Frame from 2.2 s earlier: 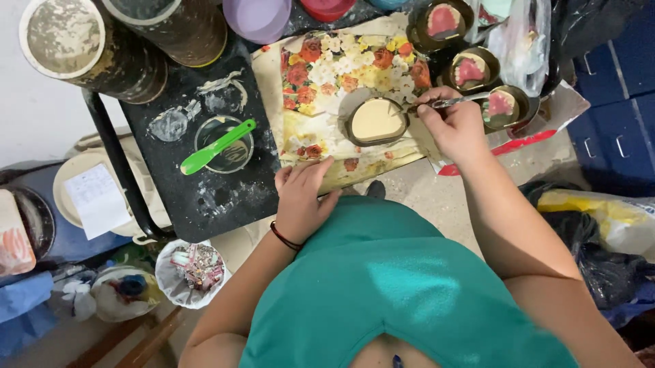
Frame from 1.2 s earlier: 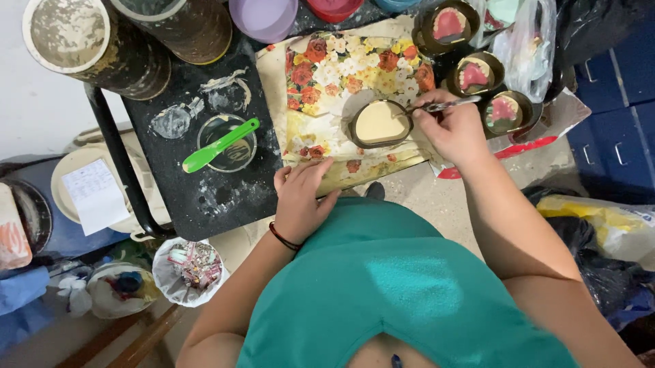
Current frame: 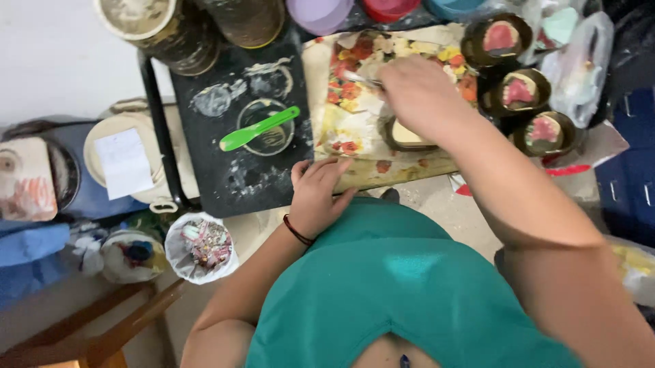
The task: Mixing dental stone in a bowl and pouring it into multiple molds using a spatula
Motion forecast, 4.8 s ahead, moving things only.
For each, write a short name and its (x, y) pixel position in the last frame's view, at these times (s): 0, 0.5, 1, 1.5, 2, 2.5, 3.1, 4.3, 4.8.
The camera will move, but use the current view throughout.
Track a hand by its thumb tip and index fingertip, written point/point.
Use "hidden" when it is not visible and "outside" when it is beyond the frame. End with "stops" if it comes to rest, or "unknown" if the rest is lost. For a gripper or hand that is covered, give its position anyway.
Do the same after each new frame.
metal knife: (375, 82) (317, 75) stops
brass flask filled with plaster: (407, 135) (407, 135) (416, 128) (417, 125) (417, 126) (418, 127) (418, 127) (413, 133) (413, 133)
left hand: (355, 188)/(353, 164) (348, 183)/(346, 160) (393, 133)/(381, 125) (395, 127)/(379, 123) (392, 128)/(383, 125) (392, 130)/(383, 126) (393, 130)/(373, 123) (281, 139)/(256, 108) (283, 139)/(262, 85)
right hand: (380, 93)/(390, 94) (362, 56)/(356, 50) (444, 129)/(443, 127) (445, 123)/(443, 126) (444, 128)/(441, 129) (445, 128)/(444, 130) (447, 127)/(446, 126) (377, 106)/(402, 117) (276, 137)/(305, 165)

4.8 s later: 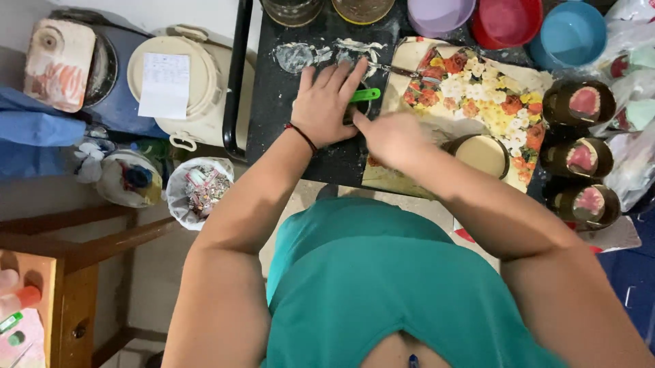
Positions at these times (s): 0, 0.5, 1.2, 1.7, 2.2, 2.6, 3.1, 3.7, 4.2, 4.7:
brass flask filled with plaster: (479, 158) (479, 158) (479, 158) (479, 158) (479, 158) (479, 158) (479, 158) (479, 158) (473, 161) (582, 251)
left hand: (353, 119)/(363, 60) (361, 128)/(367, 65) (364, 129)/(371, 66) (363, 137)/(364, 65) (364, 125)/(363, 66) (377, 134)/(352, 61) (345, 141)/(349, 112) (345, 127)/(337, 132) (387, 222)/(386, 210) (420, 281)/(413, 264)
right hand: (352, 114)/(370, 151) (390, 146)/(360, 114) (520, 192)/(498, 201) (384, 137)/(367, 121) (368, 145)/(355, 109) (414, 160)/(392, 126) (498, 160)/(513, 122) (507, 170)/(526, 123) (469, 187)/(471, 130) (572, 282)/(589, 221)

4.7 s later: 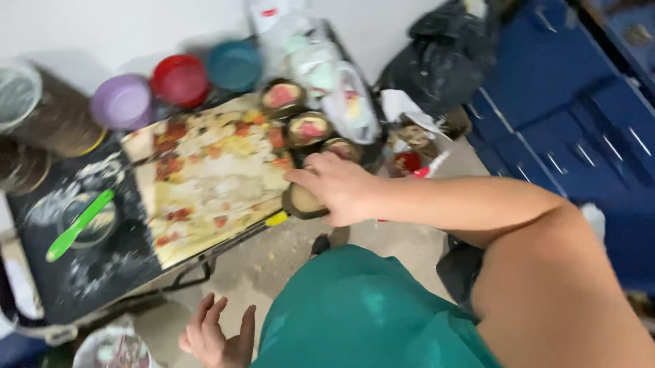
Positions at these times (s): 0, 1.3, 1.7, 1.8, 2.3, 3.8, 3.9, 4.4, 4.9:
brass flask filled with plaster: (308, 197) outside outside outside outside hidden hidden hidden hidden
brass flask with pink denture: (342, 151) hidden hidden hidden hidden (367, 141) (368, 151) (302, 179) (307, 162)
green spatula: (80, 225) (80, 225) (80, 225) (80, 225) (80, 225) (80, 225) (80, 225) (80, 225) (146, 205)
clear mixing bowl: (88, 219) (88, 219) (88, 219) (88, 219) (88, 219) (88, 219) (88, 219) (88, 219) (155, 200)
left hand: (251, 307)/(222, 301) (523, 122)/(518, 99) (503, 117)/(482, 102) (494, 122)/(475, 106) (473, 135)/(457, 119) (300, 360)/(281, 360) (296, 359)/(277, 359) (262, 309)/(242, 307) (198, 265)/(185, 252)
right hand: (327, 224)/(288, 175) outside outside outside outside (375, 160)/(359, 124) (381, 170)/(355, 136) (319, 190)/(282, 169) (178, 201)/(165, 190)

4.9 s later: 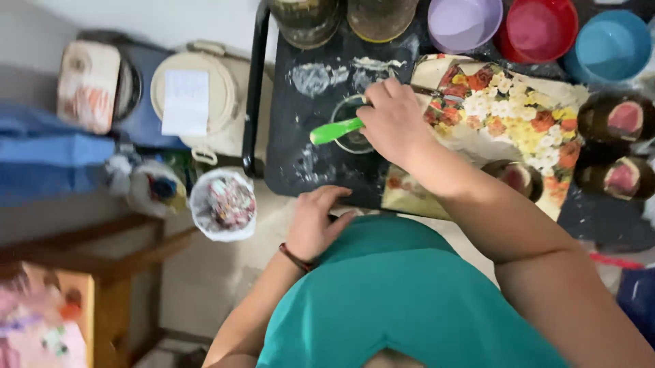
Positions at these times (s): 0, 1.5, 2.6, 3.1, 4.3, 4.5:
green spatula: (348, 126) (476, 271) (252, 245) (298, 230) (219, 312) (227, 306)
clear mixing bowl: (357, 125) (389, 162) stops
tall jar of beige powder: (306, 20) (314, 95) (328, 149) stops
left hand: (353, 213)/(350, 193) (308, 154)/(281, 129) (339, 216)/(330, 193) (341, 209)/(329, 186) (342, 218)/(332, 201) (342, 216)/(330, 199)
right hand: (363, 132)/(363, 116) (483, 228)/(502, 218) (352, 179)/(352, 169) (396, 181)/(394, 170) (346, 187)/(347, 181) (348, 184)/(348, 173)

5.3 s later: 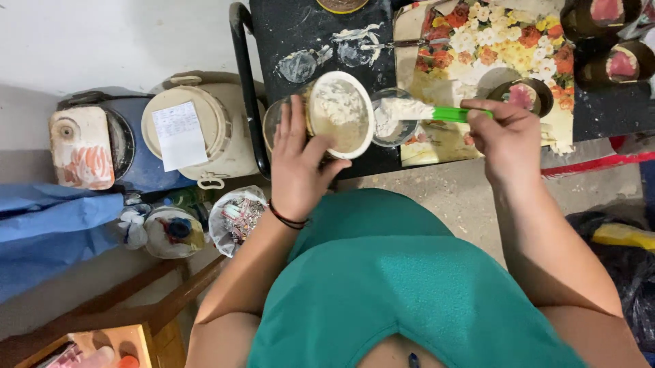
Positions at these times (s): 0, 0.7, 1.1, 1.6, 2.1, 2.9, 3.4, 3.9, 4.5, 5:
green spatula: (440, 112) (348, 126) (358, 154) (410, 126) (423, 113) (354, 154) (414, 122) (420, 117) (414, 114) (351, 153)
tall jar of beige powder: (322, 120) (325, 133) (328, 135) (326, 126) (317, 119) (327, 134) (323, 125) (313, 119) (319, 128) (324, 135)
left hand: (352, 161)/(328, 142) (368, 179)/(348, 164) (370, 175)/(353, 166) (367, 167)/(344, 151) (344, 160)/(325, 142) (368, 177)/(351, 169) (359, 164)/(338, 150) (338, 159)/(316, 145) (352, 168)/(332, 155) (365, 178)/(346, 165)
right hand: (471, 112)/(465, 103) (357, 137)/(351, 136) (375, 151)/(369, 142) (441, 127)/(436, 115) (454, 139)/(443, 126) (370, 154)/(363, 143) (443, 122)/(438, 109) (442, 129)/(433, 118) (446, 116)/(432, 106) (363, 148)/(356, 139)

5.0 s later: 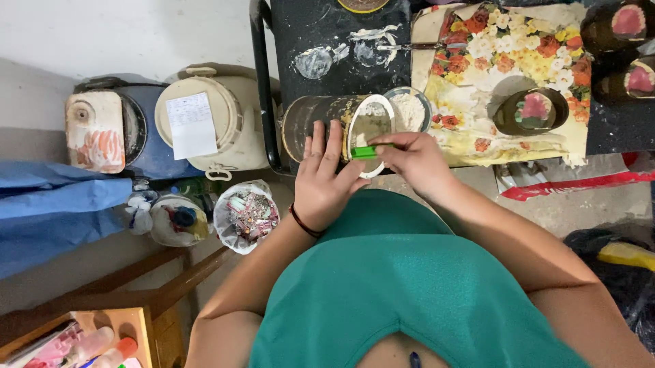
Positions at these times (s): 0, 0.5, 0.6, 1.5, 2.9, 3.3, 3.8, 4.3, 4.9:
green spatula: (364, 151) (427, 123) (452, 112) (413, 142) stops
clear mixing bowl: (407, 112) (407, 112) (407, 112) (407, 112) (388, 113) stops
tall jar of beige powder: (339, 131) (337, 123) (330, 113) outside outside stops
purple plastic bowl: hidden hidden hidden outside (450, 90) (443, 95) (439, 95) (437, 92) (452, 45)
left hand: (377, 176)/(360, 162) (371, 162)/(347, 146) (354, 153)/(332, 138) (293, 0)/outside (368, 120)/(363, 95) (355, 152)/(350, 119) (351, 157)/(347, 125) (351, 157)/(349, 129) (341, 161)/(337, 133)
right hand: (377, 146)/(370, 137) (458, 123)/(453, 110) (478, 116)/(473, 105) (473, 57)/(461, 65) (452, 136)/(465, 120) (449, 136)/(461, 126) (448, 138)/(457, 128) (447, 131)/(456, 124) (458, 80)/(476, 71)

